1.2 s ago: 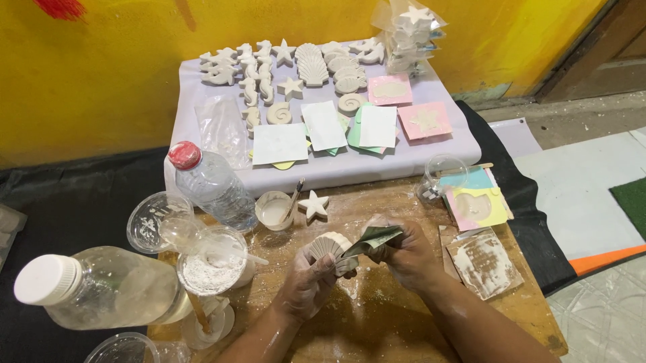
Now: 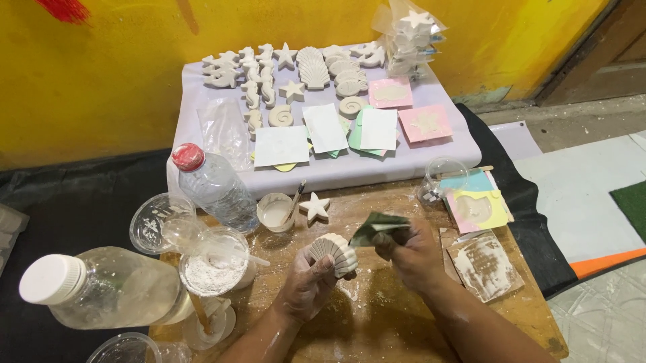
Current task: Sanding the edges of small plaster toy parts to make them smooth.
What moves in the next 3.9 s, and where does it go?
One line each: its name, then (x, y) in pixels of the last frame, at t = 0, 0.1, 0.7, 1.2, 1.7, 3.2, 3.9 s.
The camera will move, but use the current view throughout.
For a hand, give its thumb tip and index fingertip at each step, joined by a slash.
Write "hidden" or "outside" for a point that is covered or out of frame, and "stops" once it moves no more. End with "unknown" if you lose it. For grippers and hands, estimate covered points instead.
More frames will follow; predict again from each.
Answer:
folded dark green sandpaper: (378, 229) (370, 244) (377, 239) (376, 245) (377, 247) (373, 236) (369, 237)
left hand: (331, 259)/(341, 243) (332, 261)/(342, 246) (332, 262)/(339, 255) (335, 263)/(343, 251) (334, 264)/(344, 250) (339, 262)/(342, 255) (338, 262)/(340, 258)
right hand: (378, 237)/(370, 235) (365, 249)/(364, 253) (370, 243)/(373, 251) (367, 246)/(367, 255) (366, 251)/(370, 254) (371, 251)/(367, 247) (367, 250)/(363, 249)

